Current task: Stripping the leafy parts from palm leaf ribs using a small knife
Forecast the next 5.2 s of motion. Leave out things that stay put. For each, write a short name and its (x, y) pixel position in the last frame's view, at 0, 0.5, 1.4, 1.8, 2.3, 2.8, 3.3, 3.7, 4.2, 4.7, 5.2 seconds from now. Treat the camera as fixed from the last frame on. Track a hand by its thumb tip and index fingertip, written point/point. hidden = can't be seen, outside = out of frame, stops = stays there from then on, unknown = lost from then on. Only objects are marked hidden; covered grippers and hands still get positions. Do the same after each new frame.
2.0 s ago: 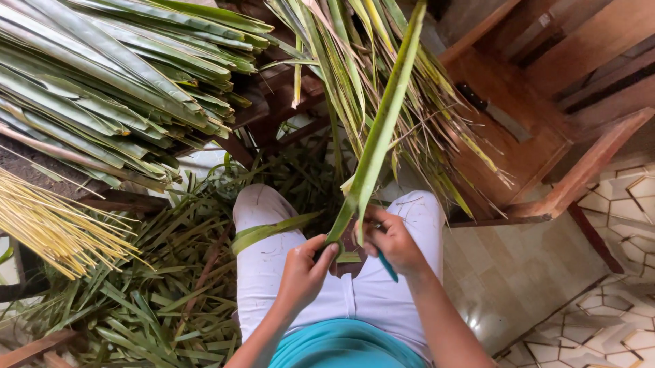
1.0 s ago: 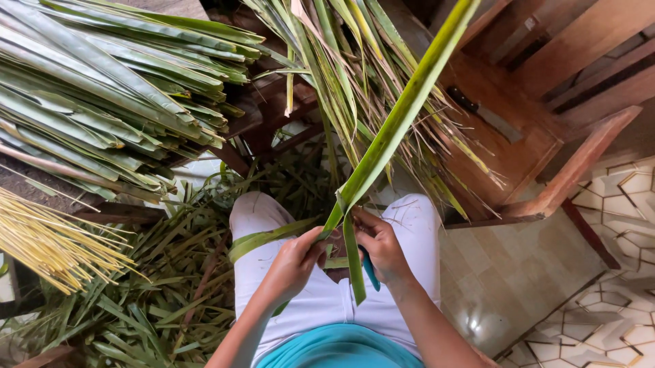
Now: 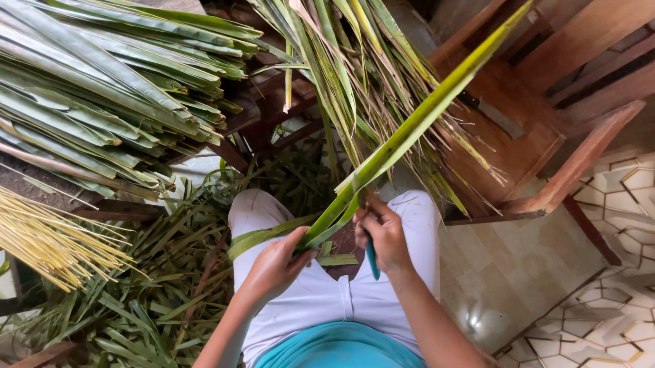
small teal-handled knife: (369, 245) (374, 245) (357, 261) (378, 237) (386, 232) (391, 230) (410, 216) (370, 238) (344, 253) (358, 249) (347, 264)
long green palm leaf with thin rib: (391, 153) (386, 163) (341, 203) (325, 229) (290, 247) (276, 249) (259, 242) (268, 197) (306, 196) (326, 217) (333, 212)
left hand: (312, 257)/(313, 233) (303, 260)/(311, 244) (328, 242)/(332, 234) (295, 266)/(298, 264) (270, 269)/(281, 267) (275, 263)/(285, 260) (257, 259)/(253, 265) (275, 204)/(269, 206) (312, 198)/(309, 197) (319, 227)/(316, 245) (322, 228)/(323, 226)
right hand: (360, 216)/(360, 186) (367, 210)/(365, 188) (346, 226)/(345, 209) (372, 207)/(371, 185) (381, 203)/(381, 181) (387, 203)/(388, 178) (411, 186)/(417, 163) (362, 214)/(363, 188) (332, 231)/(335, 193) (346, 227)/(339, 201) (333, 240)/(329, 211)

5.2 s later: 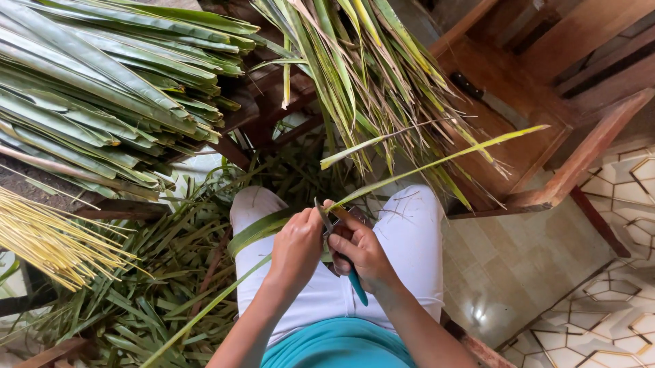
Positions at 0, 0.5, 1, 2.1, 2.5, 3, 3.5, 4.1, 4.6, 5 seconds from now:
small teal-handled knife: (345, 261) (350, 246) (346, 239) (408, 212) (349, 257) (366, 252) (396, 231) (375, 246) (396, 227) (373, 247)
long green palm leaf with thin rib: (330, 209) (334, 218) (330, 219) (252, 248) (305, 221) (306, 229) (273, 234) (308, 237) (286, 234) (291, 221)
left hand: (319, 225)/(320, 223) (323, 232)/(330, 221) (319, 233)/(326, 221) (247, 265)/(248, 251) (302, 229)/(311, 217) (297, 241)/(307, 228) (271, 243)/(280, 233) (300, 248)/(306, 256) (278, 251)/(289, 250) (283, 239)/(293, 223)
right hand: (330, 237)/(326, 207) (335, 226)/(332, 229) (334, 233)/(328, 219) (403, 186)/(407, 159) (332, 237)/(328, 203) (352, 221)/(345, 196) (384, 194)/(385, 166) (363, 214)/(354, 187) (391, 199)/(387, 171) (360, 214)/(355, 188)

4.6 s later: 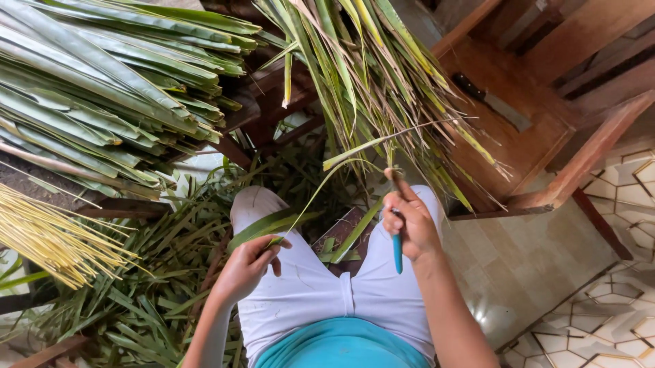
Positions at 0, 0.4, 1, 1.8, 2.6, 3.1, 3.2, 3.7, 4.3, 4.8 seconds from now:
small teal-handled knife: (396, 227) (373, 247) (365, 250) (402, 229) (354, 257) (348, 260) (348, 260) (349, 261) (351, 253) (388, 225)
long green palm leaf with thin rib: (287, 233) (291, 220) (305, 226) (264, 223) (330, 205) (338, 200) (338, 200) (344, 203) (346, 211) (323, 216)
left hand: (278, 250)/(289, 249) (283, 239)/(293, 222) (286, 244)/(295, 216) (257, 243)/(265, 222) (313, 231)/(316, 244) (316, 229)/(321, 229) (316, 233)/(321, 226) (323, 233)/(322, 231) (324, 229)/(326, 230) (301, 239)/(304, 228)
right hand: (392, 199)/(388, 171) (360, 214)/(356, 188) (354, 222)/(343, 199) (395, 190)/(389, 166) (336, 236)/(331, 204) (333, 235)/(326, 212) (333, 234)/(326, 212) (333, 236)/(327, 219) (338, 230)/(341, 235) (381, 193)/(378, 175)

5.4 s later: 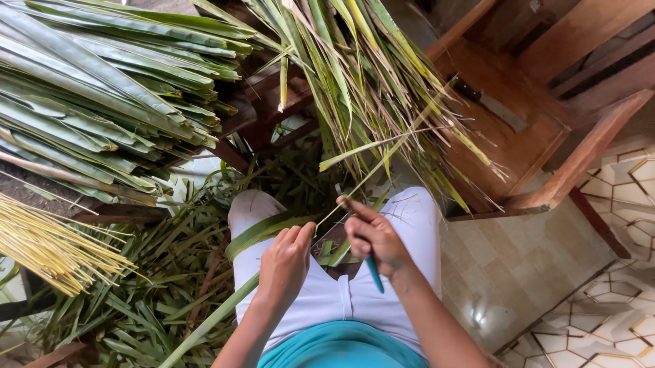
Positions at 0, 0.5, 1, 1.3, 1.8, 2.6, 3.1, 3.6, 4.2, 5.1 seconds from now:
small teal-handled knife: (364, 250) (348, 263) (384, 239) (346, 264) (346, 266) (358, 248) (378, 234) (373, 247) (353, 263) (369, 246)
long green palm leaf with thin rib: (327, 217) (333, 209) (326, 220) (342, 204) (352, 193) (353, 197) (355, 185) (360, 195) (354, 188) (375, 177)
left hand: (308, 242)/(311, 226) (311, 237)/(313, 240) (302, 247)/(306, 252) (316, 236)/(319, 236) (313, 238)/(314, 247) (319, 244)/(319, 238) (305, 239)/(305, 227) (309, 246)/(312, 228) (315, 237)/(319, 246) (309, 252)/(317, 244)
right hand: (352, 221)/(341, 198) (332, 240)/(326, 212) (376, 203)/(368, 179) (332, 239)/(324, 216) (326, 248)/(319, 215) (345, 227)/(337, 216) (369, 208)/(373, 179) (363, 215)/(351, 197) (337, 240)/(326, 218) (359, 216)/(348, 192)

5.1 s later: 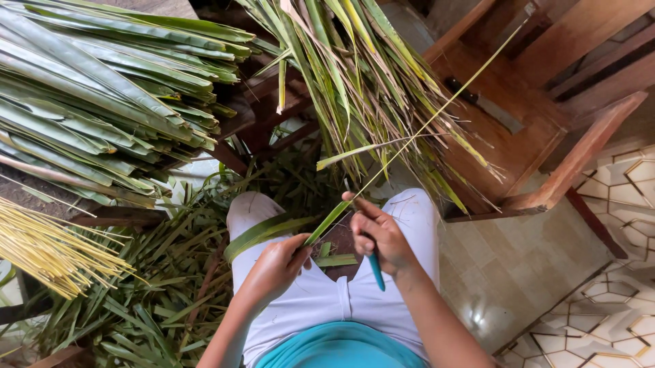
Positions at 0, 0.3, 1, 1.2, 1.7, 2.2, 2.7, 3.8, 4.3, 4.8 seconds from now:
small teal-handled knife: (368, 247) (344, 267) (346, 259) (348, 251) (379, 229) (343, 263) (391, 227) (356, 258) (376, 245) (396, 230)
long green palm leaf with thin rib: (374, 179) (368, 179) (370, 179) (363, 183) (358, 189) (373, 170) (362, 190) (373, 160) (406, 156) (374, 173)
left hand: (308, 253)/(316, 245) (308, 241)/(312, 245) (317, 237)/(320, 237) (316, 243)/(316, 234) (295, 255)/(297, 239) (305, 234)/(309, 214) (296, 251)/(298, 234) (308, 241)/(317, 239) (309, 253)/(316, 255) (289, 260)/(299, 257)
right hand: (358, 217)/(347, 193) (327, 249)/(321, 214) (329, 237)/(322, 229) (333, 237)/(324, 224) (368, 197)/(361, 179) (327, 236)/(320, 214) (385, 195)/(379, 172) (341, 231)/(333, 206) (363, 218)/(352, 193) (389, 194)/(380, 173)

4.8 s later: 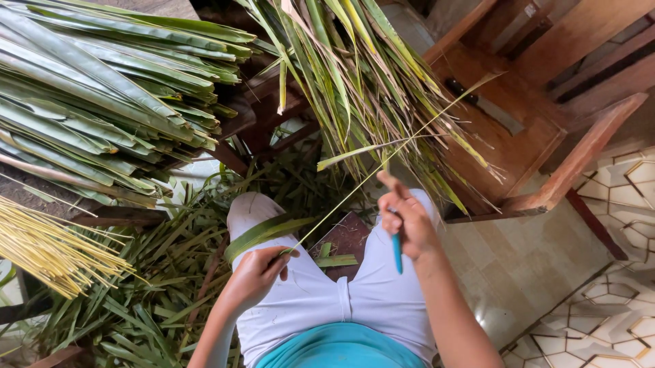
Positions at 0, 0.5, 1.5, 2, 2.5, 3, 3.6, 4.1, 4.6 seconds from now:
small teal-handled knife: (395, 230) (404, 220) (357, 254) (350, 258) (351, 251) (387, 222) (379, 236) (367, 247) (355, 258)
long green palm leaf with thin rib: (374, 173) (394, 174) (392, 148) (405, 167) (403, 164) (377, 174) (386, 174) (386, 166) (404, 152)
left hand: (288, 259)/(298, 256) (291, 263)/(303, 263) (313, 248)/(316, 251) (320, 230)/(323, 231) (323, 232)/(323, 237) (300, 244)/(302, 230) (306, 237)/(313, 229) (311, 240)/(318, 237) (309, 244)/(315, 236)
right hand: (389, 194)/(380, 173) (406, 194)/(400, 162) (341, 233)/(335, 200) (334, 241)/(326, 211) (336, 234)/(330, 229) (378, 201)/(370, 186) (371, 205)/(362, 183) (355, 218)/(343, 200) (340, 234)/(329, 210)

